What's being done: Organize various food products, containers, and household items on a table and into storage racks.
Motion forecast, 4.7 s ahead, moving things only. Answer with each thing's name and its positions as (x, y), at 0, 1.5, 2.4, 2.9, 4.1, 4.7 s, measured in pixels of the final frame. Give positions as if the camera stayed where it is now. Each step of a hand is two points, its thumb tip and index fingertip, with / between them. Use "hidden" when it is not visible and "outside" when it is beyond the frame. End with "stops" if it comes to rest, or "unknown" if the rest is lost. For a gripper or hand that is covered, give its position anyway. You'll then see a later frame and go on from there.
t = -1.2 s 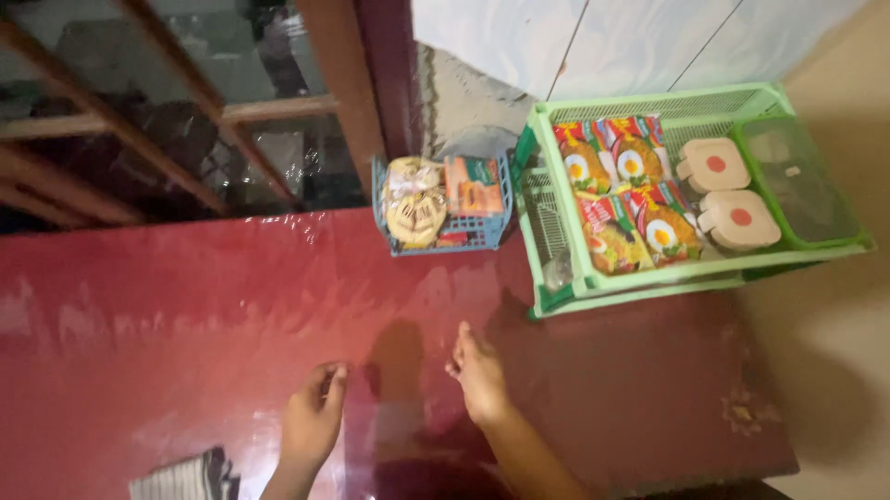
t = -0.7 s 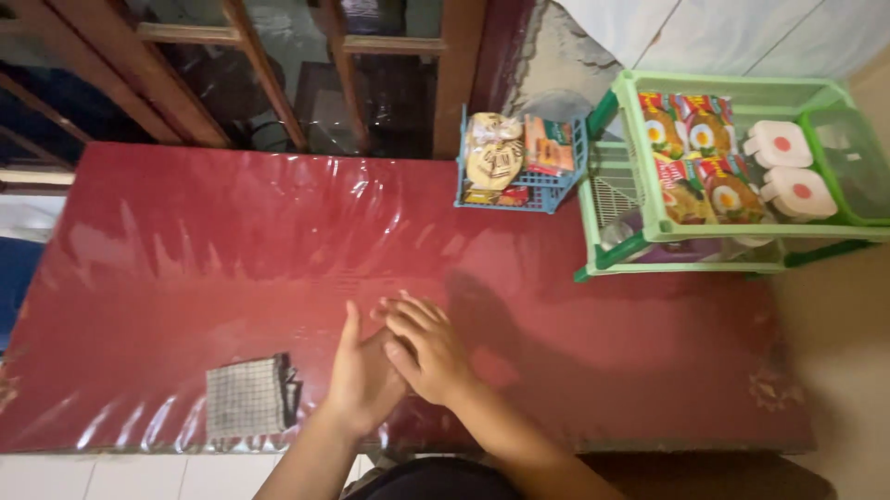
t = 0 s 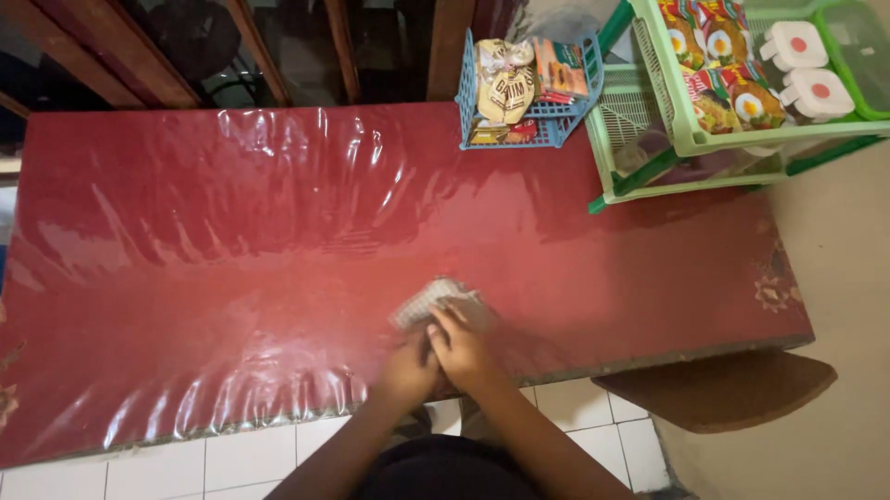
grey checkered cloth: (437, 307) (507, 268) (387, 309) (372, 281) (410, 248) (410, 248)
left hand: (435, 347)/(422, 317) (333, 343)/(337, 319) (305, 275)/(313, 264) (338, 294)/(313, 275) (698, 286)/(734, 218) (605, 271)/(622, 280)
right hand: (433, 327)/(434, 306) (523, 297)/(522, 272) (425, 254)/(397, 254) (434, 256)/(425, 255) (737, 236)/(678, 205) (643, 296)/(660, 262)

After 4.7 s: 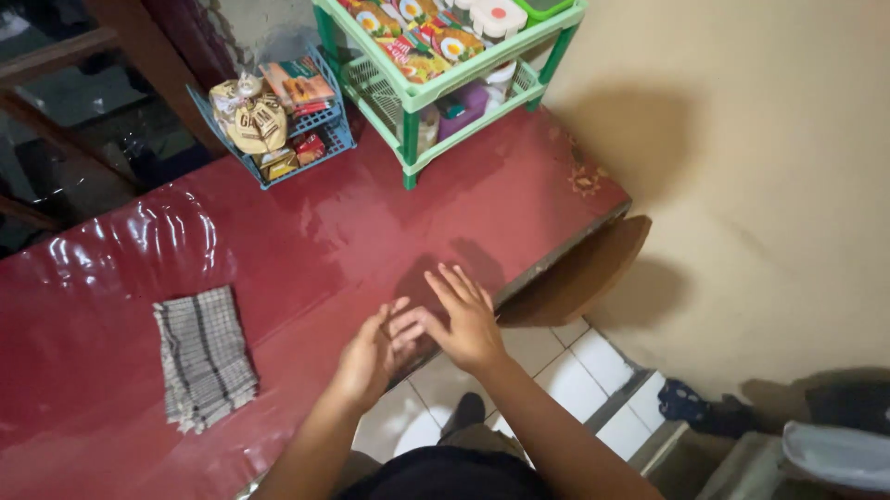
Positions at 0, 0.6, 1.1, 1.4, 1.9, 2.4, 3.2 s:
grey checkered cloth: (204, 357) (273, 371) (205, 369) (258, 448) (182, 374) (78, 374) (211, 371)
left hand: (378, 305)/(412, 302) (290, 402)/(263, 362) (249, 376)/(218, 338) (279, 488)/(274, 438) (194, 389)/(169, 361) (127, 364)/(95, 344) (233, 415)/(241, 379)
right hand: (421, 313)/(429, 273) (418, 389)/(424, 372) (403, 459)/(405, 447) (367, 449)/(369, 438) (343, 442)/(348, 438) (353, 446)/(350, 442) (361, 448)/(358, 442)

